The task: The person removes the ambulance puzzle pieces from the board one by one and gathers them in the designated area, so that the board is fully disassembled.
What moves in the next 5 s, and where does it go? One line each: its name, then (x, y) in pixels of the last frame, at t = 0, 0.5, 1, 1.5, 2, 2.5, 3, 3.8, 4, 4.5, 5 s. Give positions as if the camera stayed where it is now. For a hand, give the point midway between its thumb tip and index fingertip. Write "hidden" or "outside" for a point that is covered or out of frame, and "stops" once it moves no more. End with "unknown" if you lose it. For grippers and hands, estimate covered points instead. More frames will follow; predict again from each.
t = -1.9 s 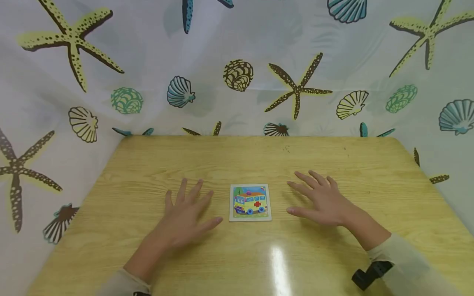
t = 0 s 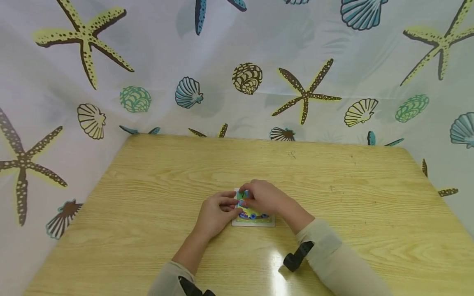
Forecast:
green tree corner puzzle piece: (242, 196) (242, 195) (246, 193) (246, 194) (262, 188) (278, 188) (280, 194) (282, 194) stops
right hand: (228, 192) (228, 190) (228, 189) (232, 188) (247, 184) (262, 182) (267, 187) (248, 186) (240, 189) (235, 193) (236, 191)

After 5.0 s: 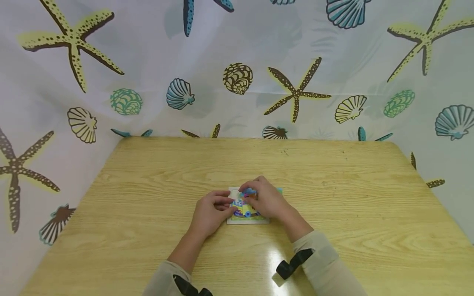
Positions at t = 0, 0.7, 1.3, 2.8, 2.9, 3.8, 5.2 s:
blue sky and red roof puzzle piece: (250, 192) (252, 190) (272, 189) (293, 193) stops
blue and orange corner puzzle piece: (258, 194) (258, 194) (258, 194) (258, 194) (258, 194) (258, 193) (274, 190)
right hand: (230, 190) (239, 184) (257, 180) (267, 179) (261, 181) (241, 193) (260, 181)

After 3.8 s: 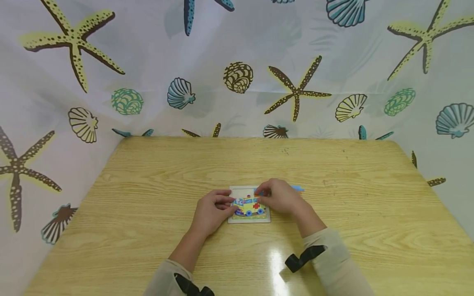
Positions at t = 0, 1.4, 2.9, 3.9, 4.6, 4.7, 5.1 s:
blue and orange corner puzzle piece: (258, 192) (275, 189) (314, 192) stops
right hand: (242, 192) (261, 181) (296, 183) (235, 189) (225, 199) stops

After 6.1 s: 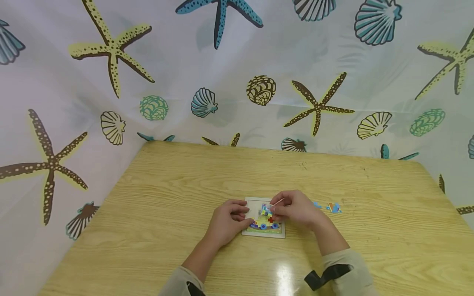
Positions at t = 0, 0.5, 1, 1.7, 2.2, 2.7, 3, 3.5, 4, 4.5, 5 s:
ambulance windshield puzzle piece: (266, 210) (288, 208) (294, 218) hidden hidden hidden hidden hidden hidden (295, 217) (295, 217)
yellow ambulance side window puzzle piece: (264, 216) (264, 216) (264, 216) (264, 216) (264, 215) (265, 215) (264, 214) (269, 210) (286, 212) (305, 212) (313, 216)
right hand: (256, 201) (273, 199) (279, 208) (265, 204) (248, 208) (248, 208) (248, 208) (255, 200) (271, 200) (288, 202) (297, 208)

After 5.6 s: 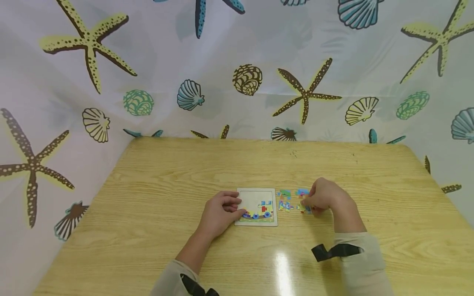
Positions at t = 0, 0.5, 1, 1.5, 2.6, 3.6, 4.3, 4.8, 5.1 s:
red cross puzzle piece: (267, 207) (267, 207) (266, 207) (266, 207) (282, 198) (326, 202) (327, 206) stops
right hand: (286, 199) (258, 197) (254, 202) (255, 200) (268, 190) (304, 196) (306, 199) (280, 188) (269, 189)

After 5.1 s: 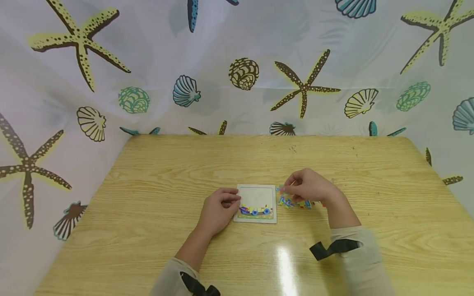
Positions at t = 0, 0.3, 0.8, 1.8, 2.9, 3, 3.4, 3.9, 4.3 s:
ambulance bumper corner puzzle piece: (244, 212) (244, 212) (244, 212) (244, 211) (253, 207) (255, 205) (267, 206) (283, 208) (284, 215)
right hand: (267, 186) (258, 188) (234, 197) (230, 203) (238, 197) (241, 197) (254, 198) (267, 201) (269, 205)

